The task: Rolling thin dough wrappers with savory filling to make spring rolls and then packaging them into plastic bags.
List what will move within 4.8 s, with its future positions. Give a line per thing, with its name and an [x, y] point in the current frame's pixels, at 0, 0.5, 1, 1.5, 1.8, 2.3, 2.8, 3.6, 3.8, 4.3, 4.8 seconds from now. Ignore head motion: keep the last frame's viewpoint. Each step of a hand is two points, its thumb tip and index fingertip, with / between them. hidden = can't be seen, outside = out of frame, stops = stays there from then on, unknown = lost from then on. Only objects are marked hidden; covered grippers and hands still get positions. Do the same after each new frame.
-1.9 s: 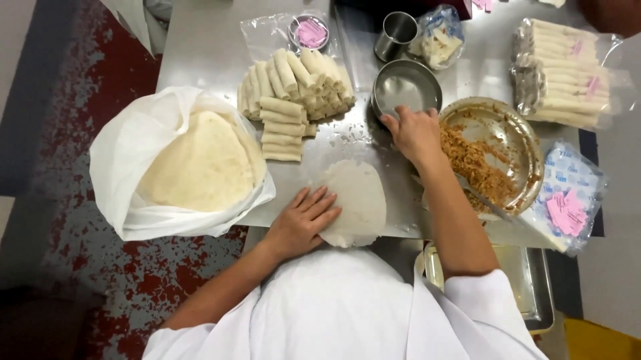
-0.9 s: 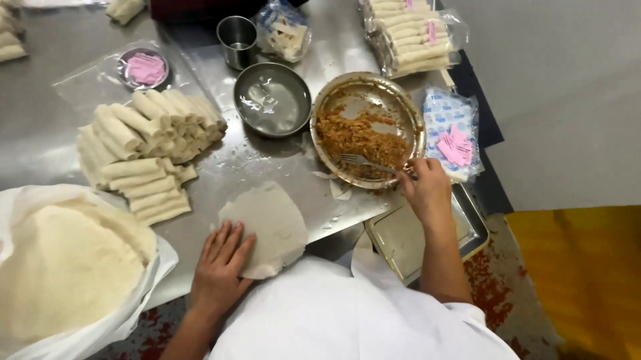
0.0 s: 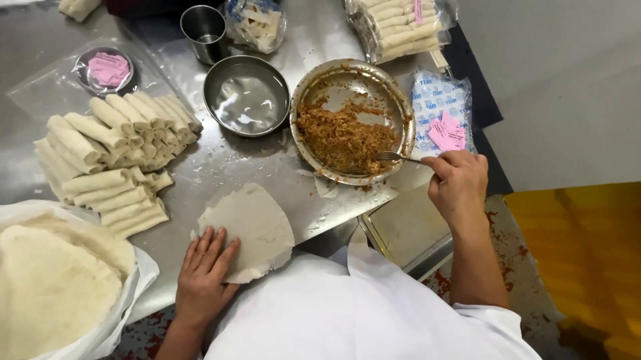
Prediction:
thin dough wrapper (spring roll): [247, 232] [247, 232] [247, 232] [247, 232] [247, 232] [245, 234] [247, 218] [245, 222] [246, 222] [234, 227] [234, 221]
metal fork: [413, 160] [360, 183] [269, 234] [347, 188] [354, 182] stops
dollop of brown filling: hidden [328, 178] [246, 256] [249, 257] [249, 257] [249, 257] hidden hidden hidden hidden hidden
left hand: [248, 276]/[236, 241] [251, 271]/[236, 245] [239, 275]/[240, 275] [234, 271]/[234, 277] [243, 276]/[237, 275] [242, 272]/[237, 275] [247, 247]/[238, 214] [226, 247]/[214, 254] [227, 244]/[214, 251] [225, 250]/[214, 254] [232, 243]/[227, 238]
right hand: [446, 166]/[422, 159] [381, 184]/[377, 177] [310, 218]/[300, 221] [376, 185]/[367, 182] [321, 191]/[318, 190] [338, 213]/[333, 212] [274, 226]/[264, 217] [262, 223]/[274, 220] [276, 228]/[274, 224] [253, 239]/[241, 238] [249, 242]/[239, 245]

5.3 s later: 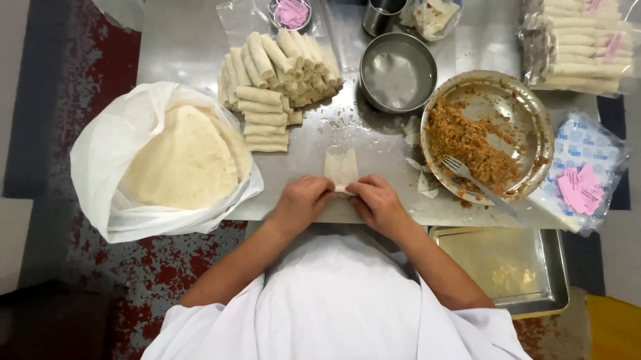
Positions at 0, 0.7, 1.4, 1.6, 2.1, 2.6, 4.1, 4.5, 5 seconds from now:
thin dough wrapper (spring roll): [340, 173] [337, 167] [338, 152] [335, 150] [298, 132] [245, 83] stops
left hand: [335, 194]/[335, 190] [330, 160]/[328, 155] [329, 157]/[329, 151] [329, 163]/[330, 143] [310, 171]/[304, 145] [221, 197]/[220, 198] [281, 186]/[270, 162] [311, 199]/[315, 192] [316, 197]/[318, 189]
right hand: [353, 196]/[348, 188] [349, 163]/[348, 159] [344, 157]/[343, 145] [346, 149]/[340, 140] [305, 140]/[299, 125] [255, 83]/[250, 78] [543, 214]/[544, 195] [539, 203]/[557, 189] [402, 73]/[398, 69]

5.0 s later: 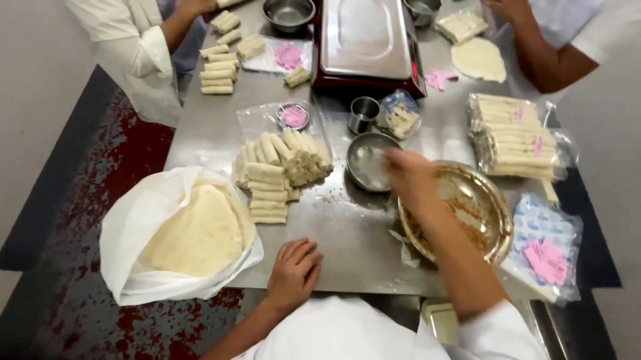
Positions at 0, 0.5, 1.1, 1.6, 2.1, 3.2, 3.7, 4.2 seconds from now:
clear plastic packaging bag: hidden hidden [239, 168] [206, 217] [213, 225] [298, 242] [311, 247] [319, 249]
left hand: [319, 264]/[320, 256] [307, 261]/[310, 256] [152, 190]/[144, 179] [209, 232]/[175, 225] [179, 243]/[161, 227] [237, 236]/[217, 211] [336, 281]/[322, 265] [322, 265]/[319, 261]
right hand: [386, 164]/[383, 162] [332, 128]/[332, 124] [275, 202]/[255, 186] [233, 219]/[225, 209] [241, 222]/[238, 216] [338, 252]/[340, 248] [337, 262]/[343, 255] [542, 318]/[539, 324]

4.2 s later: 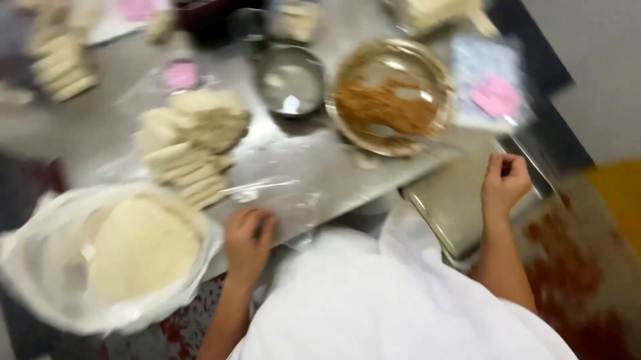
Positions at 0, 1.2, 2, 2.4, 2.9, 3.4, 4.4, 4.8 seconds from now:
rectangular metal tray: [476, 195] [488, 191] [489, 200] hidden hidden hidden hidden hidden
bunch of spring rolls: hidden hidden hidden hidden [136, 184] [166, 181] [150, 199] [150, 200]
left hand: [272, 219]/[269, 216] [319, 225]/[319, 222] [266, 210]/[263, 202] [183, 167]/[172, 148] [132, 181]/[128, 168] [149, 184]/[151, 169] [143, 199]/[130, 188] [139, 200]/[128, 187]
right hand: [497, 154]/[497, 161] [484, 232]/[493, 235] [561, 157]/[579, 161] [234, 152]/[223, 150] [158, 129]/[163, 117] [173, 164]/[178, 148] [183, 154]/[170, 151] [192, 161]/[178, 156]

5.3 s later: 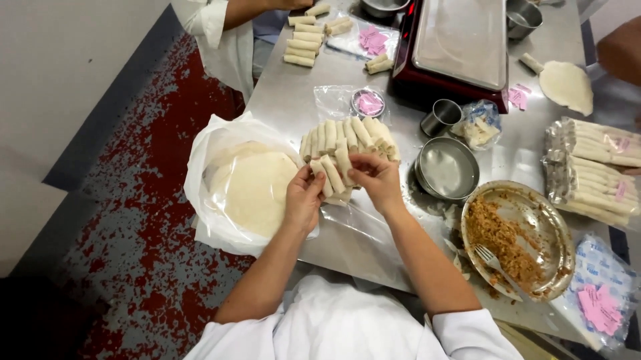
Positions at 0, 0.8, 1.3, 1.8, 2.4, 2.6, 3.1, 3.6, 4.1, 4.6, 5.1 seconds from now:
bunch of spring rolls: [329, 175] [309, 182] [321, 181] [302, 177] [311, 177] [294, 172] [314, 183] [353, 196] [454, 266] [403, 309] [402, 310]
left hand: [323, 169]/[320, 157] [324, 171]/[318, 159] [336, 177]/[328, 166] [316, 175]/[305, 165] [327, 179]/[314, 166] [309, 174]/[294, 162] [326, 183]/[315, 169] [345, 183]/[349, 180] [374, 300]/[379, 281] [370, 278]/[370, 273] [380, 278]/[373, 275]
right hand: [346, 173]/[350, 156] [346, 164]/[353, 148] [337, 179]/[341, 162] [346, 174]/[342, 160] [331, 179]/[331, 161] [342, 176]/[340, 165] [349, 171]/[352, 155] [356, 225]/[382, 176] [450, 289]/[473, 254] [403, 337]/[413, 282] [405, 338]/[409, 283]

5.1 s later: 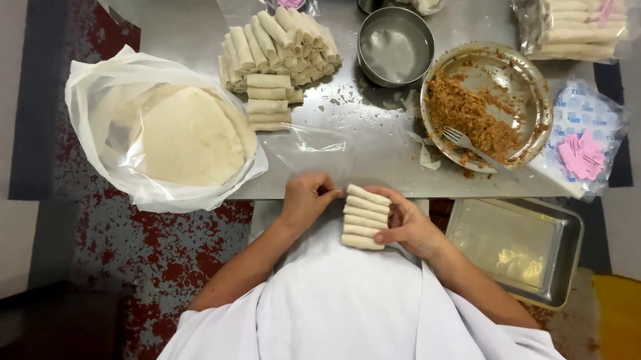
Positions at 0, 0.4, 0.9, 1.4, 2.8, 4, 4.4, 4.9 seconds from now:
clear plastic packaging bag: [311, 155] [316, 155] [319, 155] [320, 158] [332, 145] outside [385, 26] [374, 67]
bunch of spring rolls: [366, 217] [369, 204] [367, 203] [375, 189] [356, 162] [375, 38] [378, 52] [375, 83]
left hand: [340, 193]/[332, 191] [339, 184]/[333, 192] [336, 192]/[329, 195] [343, 200]/[334, 208] [368, 196]/[358, 195] [348, 99]/[333, 78] [348, 99]/[346, 105] [315, 57]/[324, 65]
right hand: [372, 242]/[369, 188] [374, 223]/[377, 179] [372, 222]/[371, 179] [372, 207]/[390, 169] [359, 176]/[376, 149] [353, 88]/[415, 13] [359, 86]/[420, 33] [376, 111]/[412, 58]

